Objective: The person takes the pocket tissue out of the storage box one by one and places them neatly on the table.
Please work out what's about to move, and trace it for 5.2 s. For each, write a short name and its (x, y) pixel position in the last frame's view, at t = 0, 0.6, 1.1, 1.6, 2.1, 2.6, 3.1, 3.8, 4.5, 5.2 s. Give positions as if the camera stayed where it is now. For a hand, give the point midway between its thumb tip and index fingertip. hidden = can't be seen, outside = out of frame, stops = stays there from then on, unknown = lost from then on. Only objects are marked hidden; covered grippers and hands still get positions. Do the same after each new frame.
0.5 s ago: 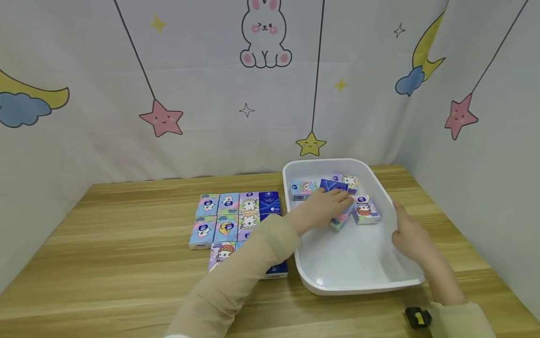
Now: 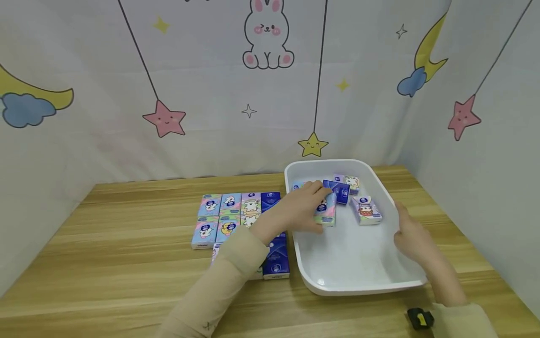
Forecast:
light blue pastel tissue pack: (325, 209) (299, 219) (262, 236) (227, 244) (206, 250) (195, 259) (197, 261) (198, 261) (199, 261) (199, 266)
left hand: (321, 208) (298, 218) (262, 234) (230, 243) (210, 248) (194, 256) (196, 258) (198, 258) (203, 259) (223, 244)

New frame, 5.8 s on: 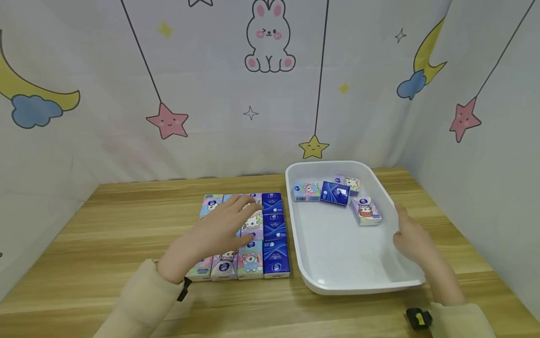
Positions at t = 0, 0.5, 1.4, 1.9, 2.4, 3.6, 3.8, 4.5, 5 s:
dark blue tissue pack: (335, 193) (335, 193) (335, 193) (335, 193) (338, 199) (340, 215) (345, 211) (314, 224) (297, 244)
left hand: (255, 221) (280, 204) (315, 191) (330, 195) (334, 197) (338, 214) (341, 208) (312, 222) (295, 243)

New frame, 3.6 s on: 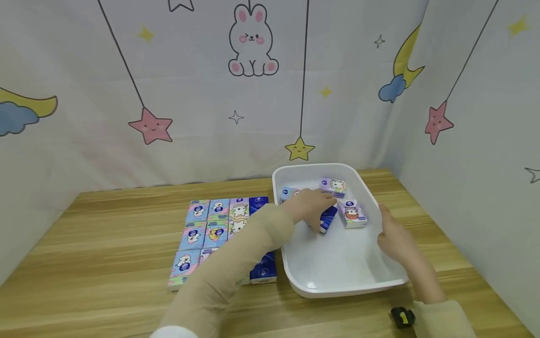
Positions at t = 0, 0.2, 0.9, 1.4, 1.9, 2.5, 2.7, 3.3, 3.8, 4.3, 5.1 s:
dark blue tissue pack: (327, 217) (331, 213) (299, 226) (282, 246) (270, 275) (269, 294) (269, 295) (270, 300) stops
left hand: (324, 215) (327, 209) (297, 224) (280, 245) (268, 272) (267, 290) (268, 291) (267, 299) (268, 295) (272, 293) (279, 237)

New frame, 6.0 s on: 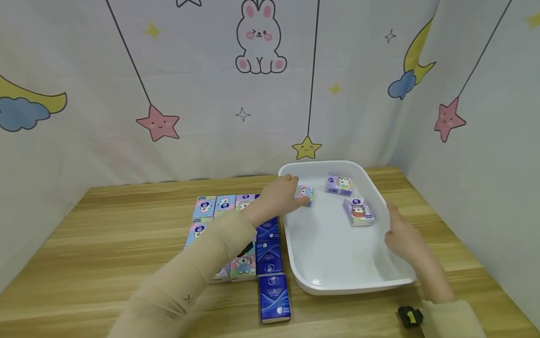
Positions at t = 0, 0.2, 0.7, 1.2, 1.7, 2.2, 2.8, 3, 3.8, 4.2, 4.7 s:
blue-green cartoon tissue pack: (303, 195) (303, 195) (307, 197) (307, 196) (308, 198) (313, 208) (319, 218) (320, 224) (299, 246) (276, 272) (254, 290)
left hand: (297, 190) (300, 188) (301, 188) (306, 193) (309, 195) (315, 205) (321, 217) (322, 222) (303, 251) (283, 275) (261, 295)

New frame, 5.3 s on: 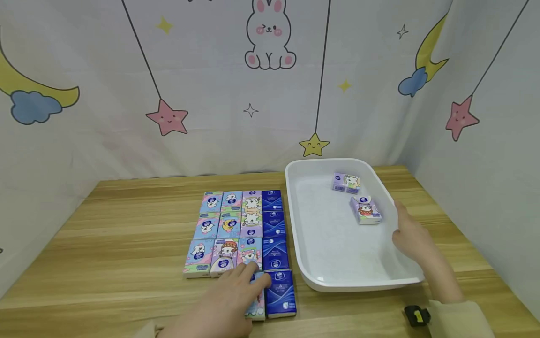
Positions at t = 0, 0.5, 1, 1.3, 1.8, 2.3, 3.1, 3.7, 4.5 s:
left hand: (259, 303) (258, 297) (259, 295) (262, 296) (283, 274) (306, 240) (327, 203) (342, 196) (358, 203)

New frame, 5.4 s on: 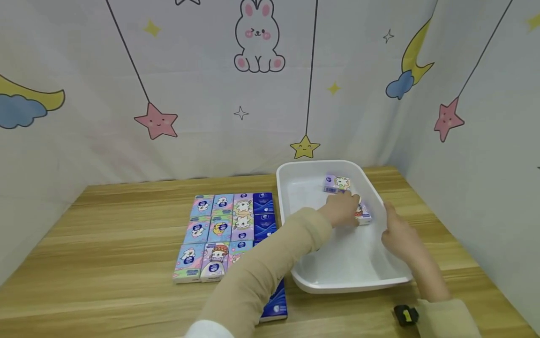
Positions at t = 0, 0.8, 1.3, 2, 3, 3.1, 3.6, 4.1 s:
purple tissue pack with red cartoon: (360, 213) (362, 217) (362, 216) (352, 221) (293, 265) (284, 272) (253, 289) (229, 291)
left hand: (350, 211) (354, 216) (352, 215) (342, 218) (286, 265) (278, 272) (249, 288) (225, 290)

